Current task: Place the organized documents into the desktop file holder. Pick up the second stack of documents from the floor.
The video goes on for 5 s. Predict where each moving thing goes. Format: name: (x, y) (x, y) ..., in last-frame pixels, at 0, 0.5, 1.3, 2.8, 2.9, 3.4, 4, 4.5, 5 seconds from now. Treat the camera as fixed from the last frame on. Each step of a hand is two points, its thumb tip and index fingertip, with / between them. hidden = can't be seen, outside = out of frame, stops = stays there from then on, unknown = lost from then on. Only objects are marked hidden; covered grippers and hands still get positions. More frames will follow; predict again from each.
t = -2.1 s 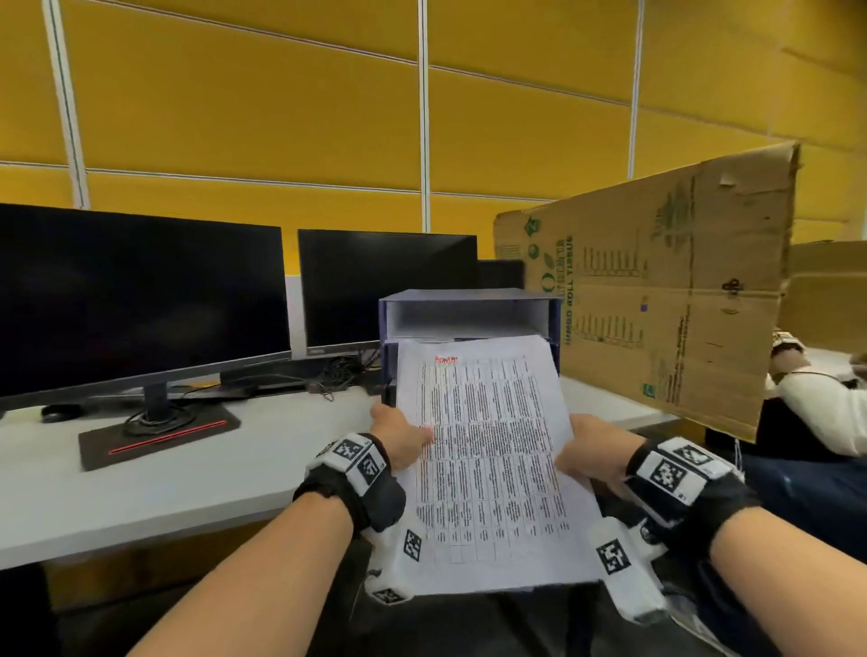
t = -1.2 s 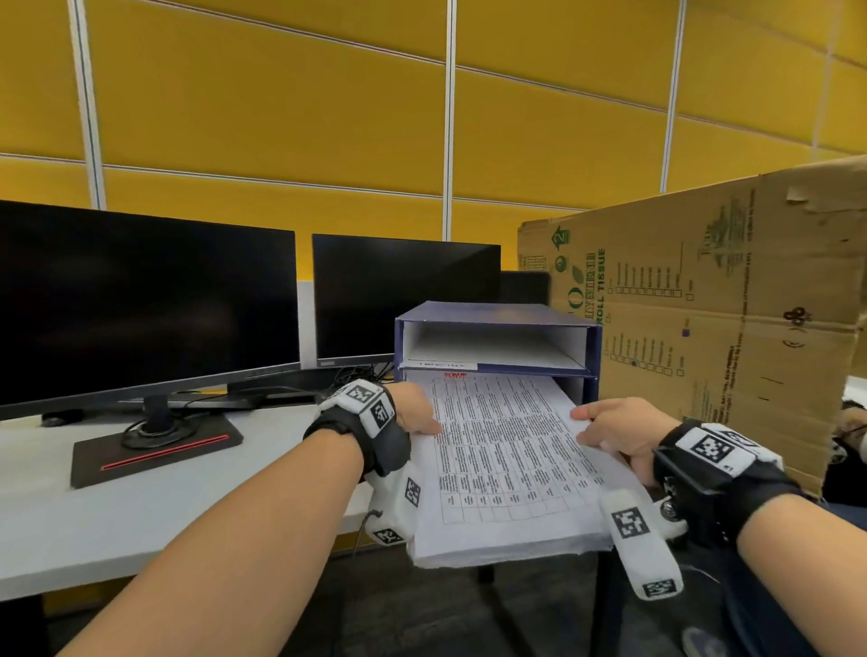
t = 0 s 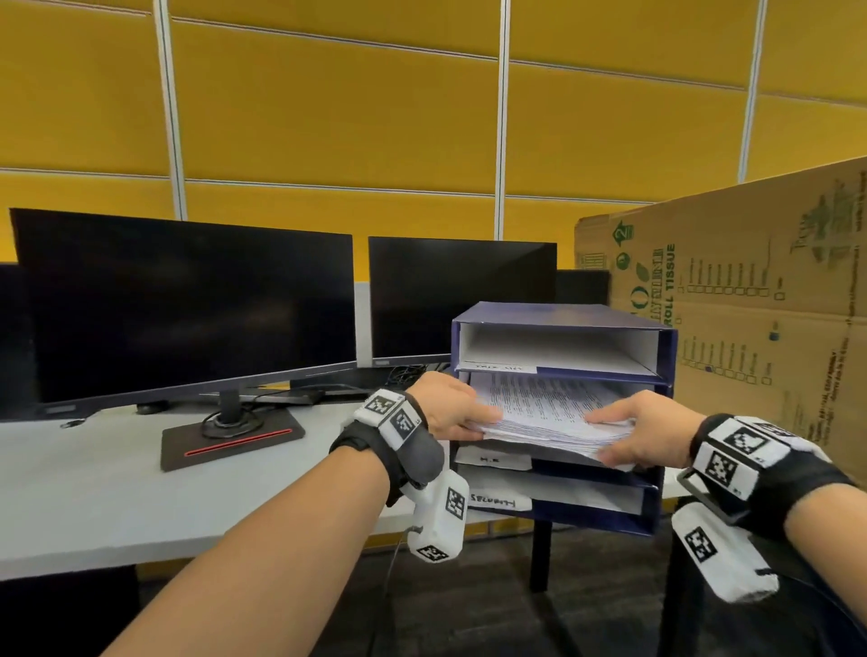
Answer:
stack of printed documents with red heading: (549, 410) (542, 408) (542, 405) (539, 400) (540, 400) (541, 396) (542, 396) (543, 397) (530, 395)
left hand: (498, 414)/(486, 402) (483, 417)/(469, 405) (465, 426)/(469, 402) (452, 428)/(468, 402) (456, 432)/(471, 401) (456, 434)/(472, 400) (460, 436)/(474, 400) (435, 437)/(460, 418) (374, 448)/(392, 451)
right hand: (596, 459)/(586, 419) (586, 465)/(582, 408) (605, 439)/(582, 403) (623, 423)/(602, 412) (623, 422)/(605, 416) (614, 437)/(606, 432) (611, 441)/(598, 426) (603, 444)/(593, 431) (520, 443)/(499, 449)

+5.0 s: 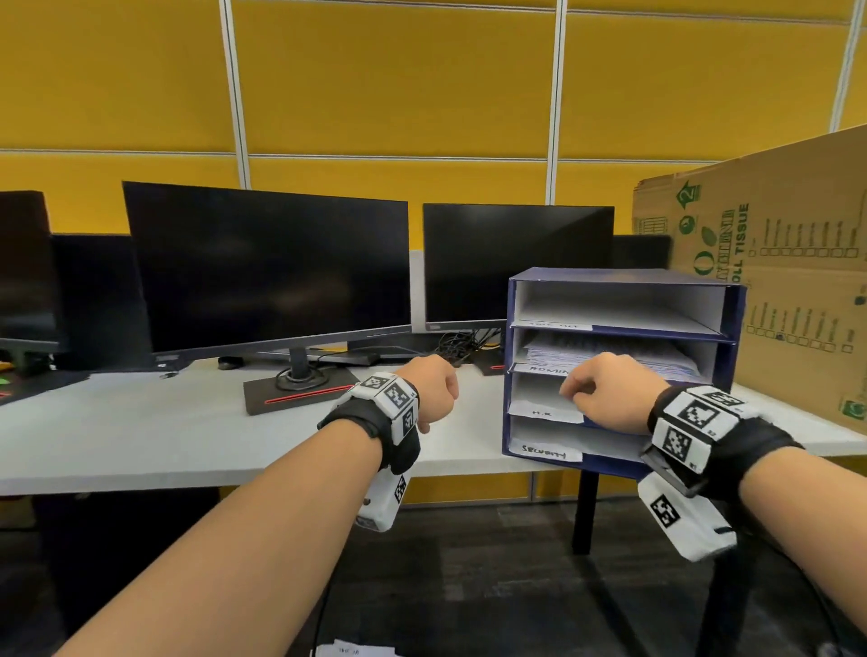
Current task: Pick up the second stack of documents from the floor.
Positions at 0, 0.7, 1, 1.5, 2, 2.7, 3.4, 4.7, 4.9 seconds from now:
stack of printed documents marked Task List: (355, 650) (355, 650) (355, 650) (355, 650) (355, 650) outside outside outside outside
left hand: (440, 395)/(456, 398) (277, 522)/(294, 508) (256, 599)/(271, 588) outside outside outside outside outside outside
right hand: (580, 394)/(558, 400) (426, 506)/(410, 510) (389, 583)/(375, 588) (355, 654)/(351, 644) outside outside outside outside (290, 638)/(310, 625)

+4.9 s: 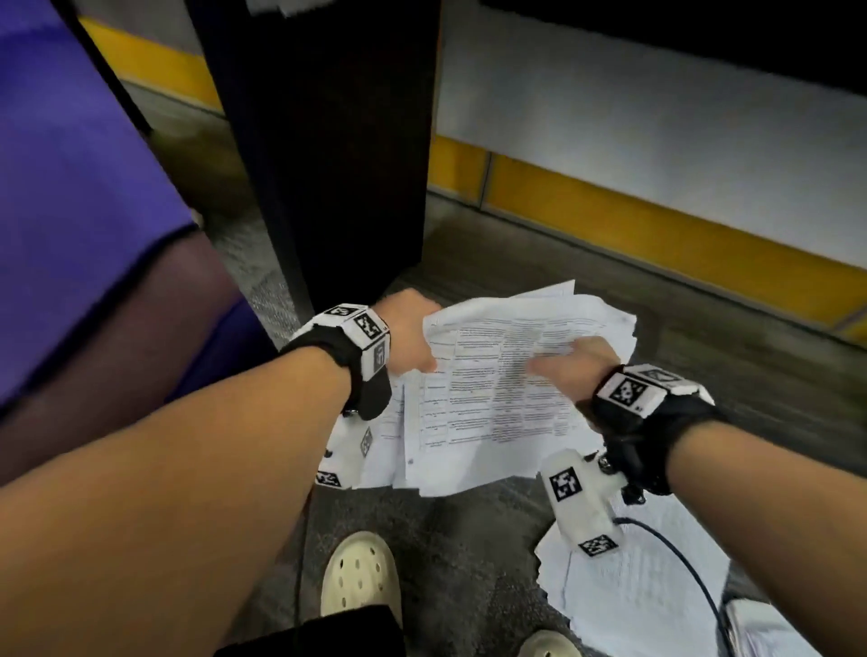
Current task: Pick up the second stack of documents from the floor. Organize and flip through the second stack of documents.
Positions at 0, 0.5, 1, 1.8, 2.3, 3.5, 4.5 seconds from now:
stack of printed documents marked Task List: (494, 390) (492, 351) hidden hidden hidden hidden hidden
left hand: (439, 365)/(435, 343) (305, 174)/(262, 34) unknown
right hand: (525, 363)/(549, 359) (724, 298)/(791, 173) unknown

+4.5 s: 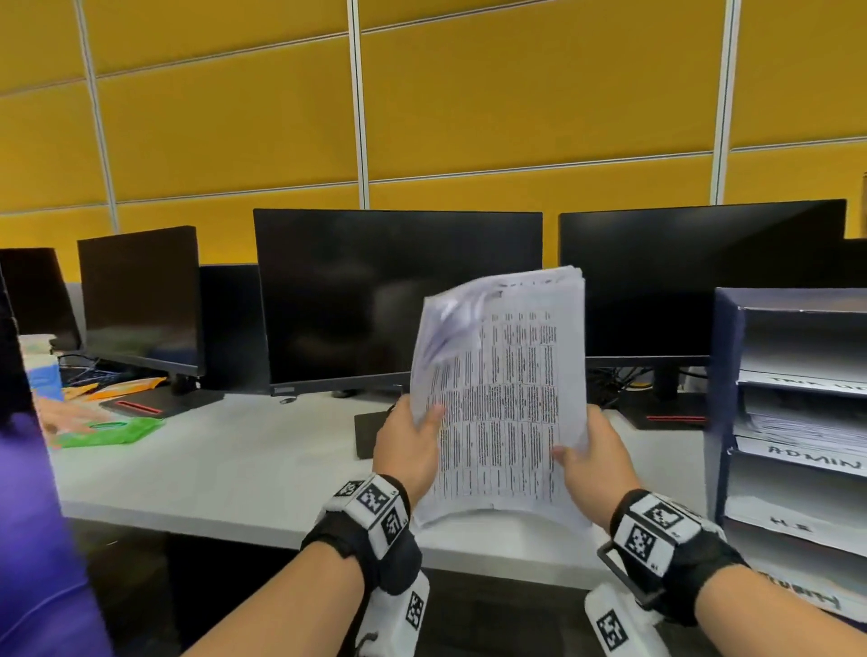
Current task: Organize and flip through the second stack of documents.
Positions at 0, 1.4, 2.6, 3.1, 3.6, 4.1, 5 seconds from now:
stack of printed documents marked Task List: (501, 400) (493, 416) (496, 421) (501, 421) (511, 425) (525, 429) (548, 399)
left hand: (438, 401)/(437, 395) (433, 350)/(416, 346) (413, 330)/(417, 338) (416, 329)/(426, 335) (436, 327)/(435, 328) (397, 337)/(352, 320) (342, 357)/(343, 349)
right hand: (558, 446)/(557, 409) (542, 405)/(545, 363) (549, 409)/(554, 371) (552, 411)/(558, 373) (566, 410)/(566, 373) (588, 413)/(584, 377) (618, 377)/(625, 371)

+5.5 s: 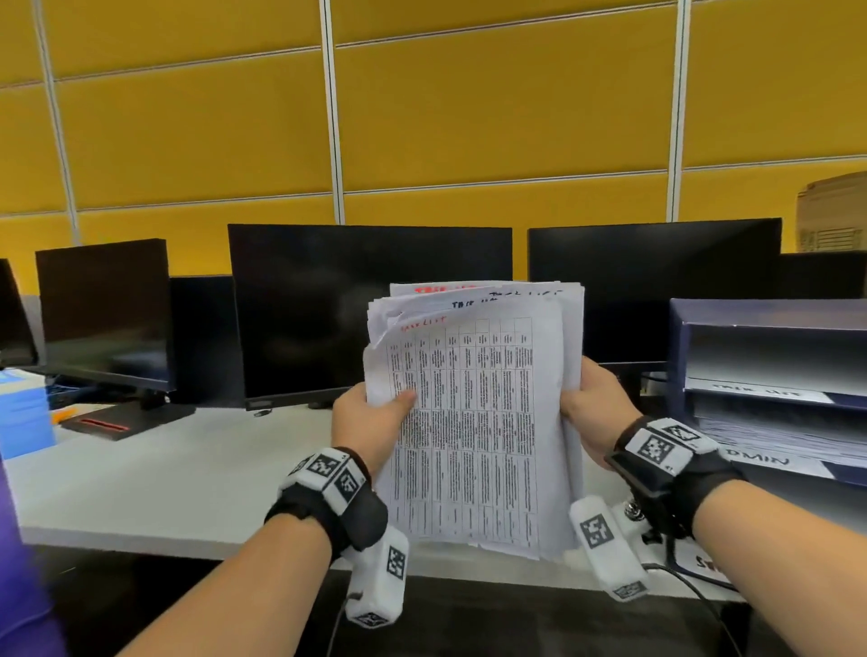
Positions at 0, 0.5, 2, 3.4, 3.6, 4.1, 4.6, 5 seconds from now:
stack of printed documents marked Task List: (474, 420) (478, 401) (475, 407) (487, 412) (488, 417) (494, 422) stops
left hand: (409, 389)/(401, 381) (434, 350)/(424, 350) (424, 358)/(411, 360) (440, 314)/(417, 283) (444, 327)/(437, 312) (447, 321)/(442, 325) (451, 329)/(442, 330) (454, 336)/(443, 330)

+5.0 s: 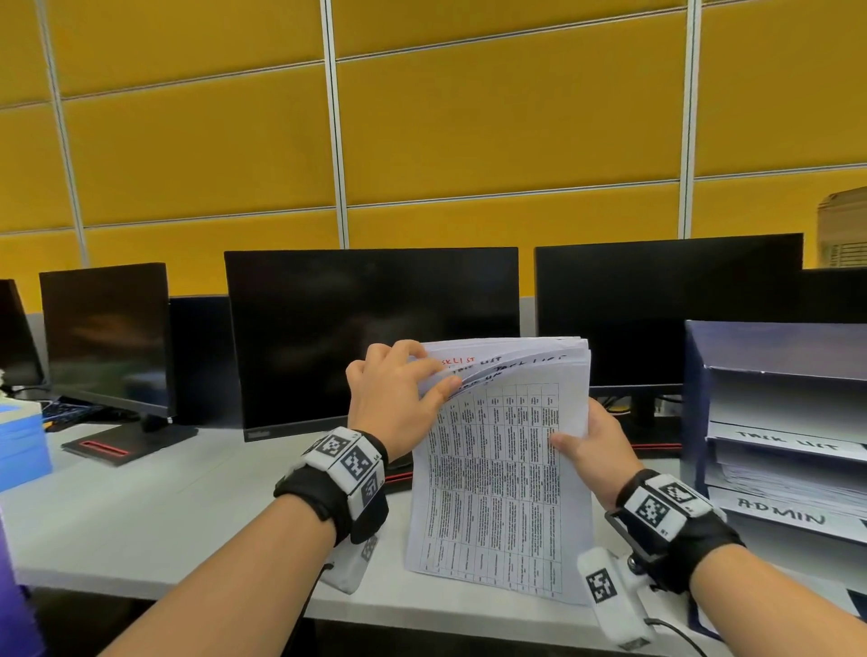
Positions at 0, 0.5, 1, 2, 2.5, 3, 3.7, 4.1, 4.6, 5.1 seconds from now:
stack of printed documents marked Task List: (501, 465) (501, 465) (502, 466) (507, 451) (488, 445) (486, 453) (490, 448) (484, 447) (488, 454) (503, 447)
left hand: (457, 374)/(446, 364) (465, 374)/(447, 361) (434, 366)/(437, 376) (428, 398)/(402, 367) (453, 386)/(429, 374) (427, 372)/(422, 368) (432, 468)/(422, 453) (425, 514)/(415, 491) (428, 362)/(428, 362) (445, 401)/(436, 402)
right hand: (549, 436)/(547, 401) (549, 437)/(548, 401) (555, 438)/(553, 402) (565, 421)/(569, 391) (513, 424)/(522, 375) (536, 393)/(546, 369) (545, 447)/(552, 413) (551, 495)/(543, 457) (538, 407)/(551, 373) (554, 427)/(565, 387)

